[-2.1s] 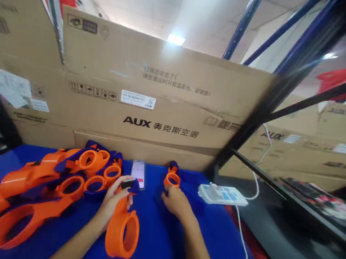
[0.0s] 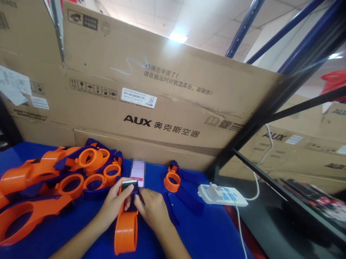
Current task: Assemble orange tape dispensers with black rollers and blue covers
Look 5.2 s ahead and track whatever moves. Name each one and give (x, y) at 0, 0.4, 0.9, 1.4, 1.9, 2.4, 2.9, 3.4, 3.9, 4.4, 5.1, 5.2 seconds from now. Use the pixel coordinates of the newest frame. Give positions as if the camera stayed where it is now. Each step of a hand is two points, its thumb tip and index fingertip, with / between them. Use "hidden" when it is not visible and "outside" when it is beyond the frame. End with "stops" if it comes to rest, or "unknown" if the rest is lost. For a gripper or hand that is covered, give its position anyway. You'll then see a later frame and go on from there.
orange tape dispenser: (126, 223) (124, 224) (133, 224) (128, 225) (125, 226) (116, 228) (122, 223) (124, 223) (128, 222) (118, 217) (120, 220) (123, 224)
small blue clip: (136, 188) (134, 187) (134, 186) (133, 186) (136, 188) (146, 188) (159, 182) hidden hidden hidden hidden hidden
black roller: (128, 186) (130, 186) (129, 185) (129, 186) (128, 186) (131, 188) (131, 188) (132, 188) (136, 187) (138, 193) hidden hidden
metal cutter blade: (129, 182) (128, 182) (128, 182) (128, 182) (129, 183) (130, 183) (130, 184) (131, 184) (132, 182) (122, 177) (134, 183) (134, 183)
left hand: (133, 185)/(134, 182) (132, 183)/(133, 181) (131, 183)/(133, 182) (130, 183)/(129, 190) (132, 184)/(131, 189) (129, 182)/(127, 190) (131, 185)/(130, 188) (133, 186)/(133, 188) (134, 185)/(134, 188) (121, 179)/(123, 190) (130, 182)/(132, 187) (134, 185)/(134, 191)
right hand: (137, 194)/(137, 194) (139, 195)/(135, 182) (138, 196)/(136, 179) (139, 199)/(135, 182) (138, 195)/(137, 179) (146, 187)/(139, 189) (159, 182)/(156, 177) (148, 183)/(146, 180) (138, 190)/(138, 183) (141, 196)/(140, 192) (143, 186)/(140, 183) (142, 187)/(140, 184)

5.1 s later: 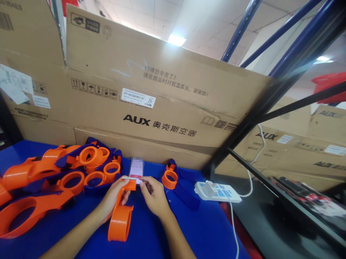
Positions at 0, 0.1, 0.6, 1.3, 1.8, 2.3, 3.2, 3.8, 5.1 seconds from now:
orange tape dispenser: (120, 214) (123, 218) (121, 217) (113, 206) (124, 197) (134, 189) (144, 193) (136, 188) (169, 170)
orange tape dispenser: (170, 178) (170, 178) (170, 178) (170, 178) (170, 178) (170, 178) (170, 178) (169, 172) (193, 173)
metal cutter blade: (133, 180) (133, 180) (140, 181) (128, 201) (127, 200) stops
left hand: (129, 178)/(131, 183) (133, 182)/(133, 187) (131, 181)/(129, 186) (117, 171)/(115, 181) (114, 170)/(121, 170) (120, 174)/(127, 168) (139, 201)/(143, 182) (138, 195)/(139, 179) (183, 182)/(174, 171)
right hand: (142, 183)/(139, 180) (141, 183)/(139, 181) (146, 179)/(146, 183) (131, 203)/(130, 201) (134, 207)/(131, 187) (139, 200)/(140, 179) (141, 204)/(150, 187) (165, 175)/(171, 170) (197, 176)/(197, 178)

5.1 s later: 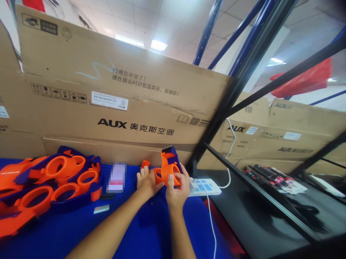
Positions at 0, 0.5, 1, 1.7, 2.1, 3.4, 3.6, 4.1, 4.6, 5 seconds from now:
orange tape dispenser: (169, 170) (131, 180) (100, 213) (100, 219) (99, 219) (99, 214) stops
flat blue cover: hidden hidden (109, 193) (108, 197) (109, 198) (146, 197) (144, 204) (148, 206) stops
small blue clip: (174, 153) (133, 156) (119, 178) (120, 184) (120, 184) (118, 179) stops
black roller: (168, 153) (126, 156) (110, 177) (113, 181) (113, 181) (110, 178) stops
left hand: (164, 181)/(156, 171) (124, 170)/(130, 166) (106, 182)/(109, 175) (110, 184)/(115, 181) (109, 185)/(114, 180) (105, 182)/(108, 190) stops
right hand: (172, 174)/(173, 176) (130, 190)/(133, 185) (120, 190)/(121, 181) (116, 190)/(111, 188) (118, 190)/(112, 189) (151, 186)/(147, 182) (147, 190)/(144, 188) (154, 189)/(153, 191) (156, 193)/(153, 190) (150, 190)/(151, 187)

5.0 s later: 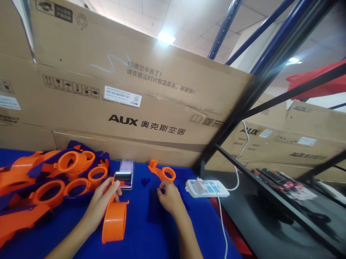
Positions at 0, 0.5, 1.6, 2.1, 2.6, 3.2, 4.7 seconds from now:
orange tape dispenser: (114, 214) (115, 216) (121, 227) (118, 226) (120, 227) (126, 226) (109, 228)
flat blue cover: (157, 204) (158, 198) (164, 202) stops
small blue clip: (131, 178) (132, 180) (132, 193) (130, 189) (131, 189) (130, 188) (143, 184)
black roller: (123, 177) (125, 179) (125, 191) (123, 187) (124, 188) (124, 188) (121, 187)
metal cutter blade: (123, 173) (125, 174) (126, 187) (123, 183) (124, 184) hidden hidden
left hand: (119, 181)/(120, 188) (121, 183)/(121, 190) (128, 191)/(128, 190) (126, 187)/(127, 183) (126, 187)/(128, 183) (125, 187)/(127, 185) (122, 184)/(126, 188)
right hand: (159, 189)/(160, 187) (155, 193)/(157, 179) (135, 198)/(134, 204) (130, 196)/(130, 191) (135, 200)/(130, 181) (134, 201)/(131, 181) (142, 184)/(139, 191)

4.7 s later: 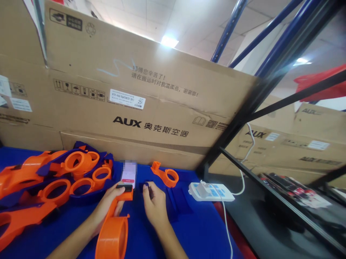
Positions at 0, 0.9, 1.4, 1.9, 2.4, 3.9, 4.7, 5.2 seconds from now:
orange tape dispenser: (113, 228) (120, 230) (101, 219) (105, 223) (114, 231) (107, 217) (142, 184) (148, 179)
black roller: (124, 188) (130, 191) (148, 184) (133, 194) hidden (132, 195) stops
metal cutter blade: hidden (129, 186) (110, 174) (116, 176) (132, 188) (129, 205) stops
left hand: (126, 185)/(130, 189) (132, 191)/(132, 191) (104, 172)/(110, 192) (110, 177)/(111, 200) (130, 190)/(129, 194) (111, 177)/(112, 184) (114, 176)/(115, 164) (129, 190)/(133, 183)
right hand: (146, 185)/(142, 192) (132, 195)/(133, 187) (147, 186)/(146, 182) (138, 198)/(134, 191) (135, 191)/(134, 188) (136, 206)/(137, 207) (150, 192)/(154, 173) (155, 187)/(161, 171)

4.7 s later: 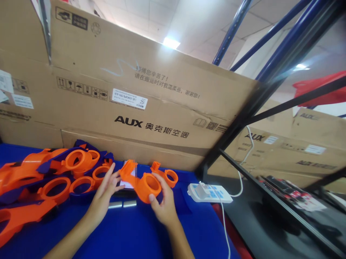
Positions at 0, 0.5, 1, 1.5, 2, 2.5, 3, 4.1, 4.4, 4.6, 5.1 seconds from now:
orange tape dispenser: (143, 183) (149, 179) (128, 203) (104, 211) (71, 247) (46, 244) (41, 230) (5, 231) stops
orange tape dispenser: (19, 218) (19, 218) (19, 218) (15, 219) (20, 215) (13, 212) (1, 198) (121, 221) (119, 217) (121, 210) (118, 220)
left hand: (114, 175)/(116, 164) (129, 190)/(133, 182) (56, 219)/(64, 199) (9, 217)/(16, 182) (11, 229)/(27, 188) (17, 215)/(23, 192) (3, 200)/outside (128, 204)/(138, 193) (124, 193)/(130, 189) (123, 189)/(129, 186) (123, 186)/(125, 180)
right hand: (150, 191)/(154, 173) (155, 187)/(161, 171) (140, 209)/(142, 183) (121, 215)/(124, 188) (93, 257)/(96, 212) outside/(69, 230) outside/(58, 225) (136, 188)/(134, 186) (133, 188)/(134, 182) (134, 188)/(133, 189) (130, 193)/(125, 195)

